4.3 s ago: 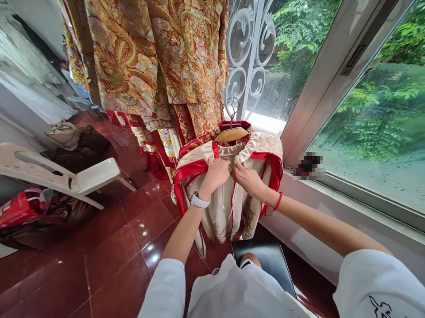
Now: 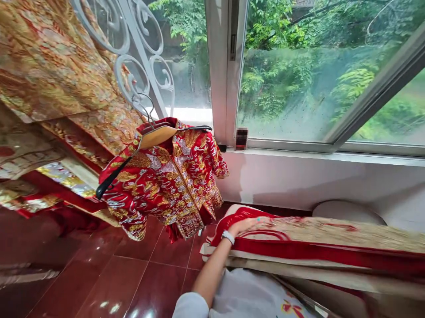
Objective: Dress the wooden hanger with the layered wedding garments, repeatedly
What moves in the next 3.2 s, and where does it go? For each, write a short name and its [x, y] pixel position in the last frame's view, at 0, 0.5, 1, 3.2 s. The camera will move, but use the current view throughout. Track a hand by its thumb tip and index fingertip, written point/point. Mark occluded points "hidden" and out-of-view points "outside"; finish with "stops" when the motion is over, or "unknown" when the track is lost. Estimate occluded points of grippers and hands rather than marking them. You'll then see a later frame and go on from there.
red embroidered jacket: [171, 184] [171, 184] [171, 184] [192, 179]

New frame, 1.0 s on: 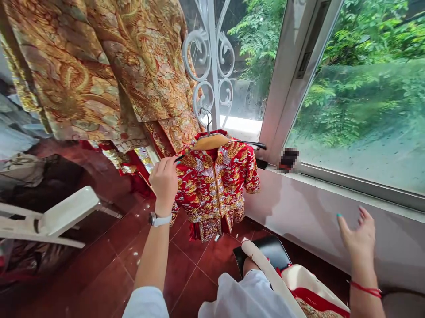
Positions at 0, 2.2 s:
red embroidered jacket: [214, 185] [224, 186]
left hand: [175, 163]/[178, 159] [211, 206]/[215, 197]
right hand: [335, 211]/[356, 204] [270, 189]/[272, 177]

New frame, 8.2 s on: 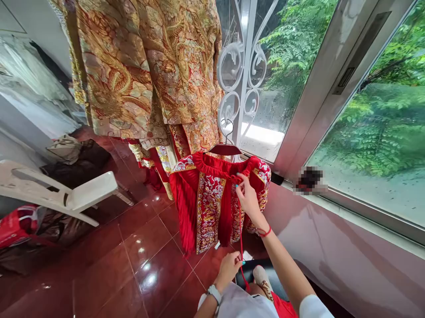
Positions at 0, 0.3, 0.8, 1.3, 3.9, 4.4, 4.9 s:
red embroidered skirt: [219, 199] [222, 199] [225, 199] [227, 197] [211, 297] outside outside
right hand: [237, 193]/[234, 182] [227, 216]/[224, 208] [241, 193]/[243, 195] [226, 189]/[227, 193] [235, 296]/[228, 286] outside outside

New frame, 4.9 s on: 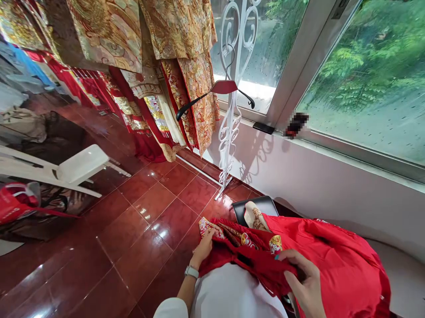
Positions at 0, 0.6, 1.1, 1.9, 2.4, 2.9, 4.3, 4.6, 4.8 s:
red embroidered skirt: [242, 256] [229, 202] [229, 166] [222, 153] [222, 139] [232, 144] [235, 129] [225, 128] [221, 127]
left hand: [210, 242]/[219, 235] [198, 201]/[205, 191] [184, 163]/[184, 156] unknown
right hand: [287, 273]/[278, 266] [261, 177]/[256, 171] [278, 146]/[274, 133] [261, 119]/[258, 104] [265, 117]/[259, 104] [267, 119]/[260, 107] [268, 72]/[260, 74] [251, 93]/[239, 87] [246, 113]/[239, 93]

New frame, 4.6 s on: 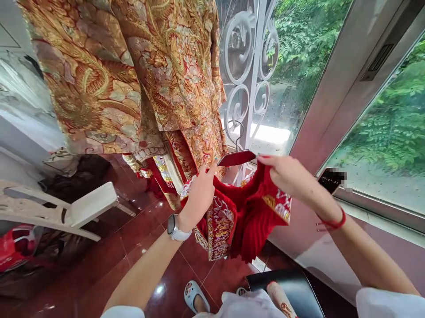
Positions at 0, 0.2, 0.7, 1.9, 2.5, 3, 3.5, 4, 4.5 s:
red embroidered skirt: [236, 212] [231, 210] [232, 206] stops
left hand: [202, 183]/[214, 162] [203, 177]/[213, 158] [210, 192]/[205, 176] [236, 252]/[237, 249] [235, 257]/[238, 252] [237, 256]/[239, 255] [236, 253]/[239, 250] [235, 256]/[237, 247] [233, 256]/[239, 249]
right hand: [271, 167]/[254, 156] [266, 189]/[255, 163] [240, 216]/[236, 204] [242, 247]/[237, 242] [245, 252]/[239, 246] [244, 250]/[240, 249] [245, 245]/[244, 248] [239, 244]/[235, 250] [244, 219]/[240, 223]

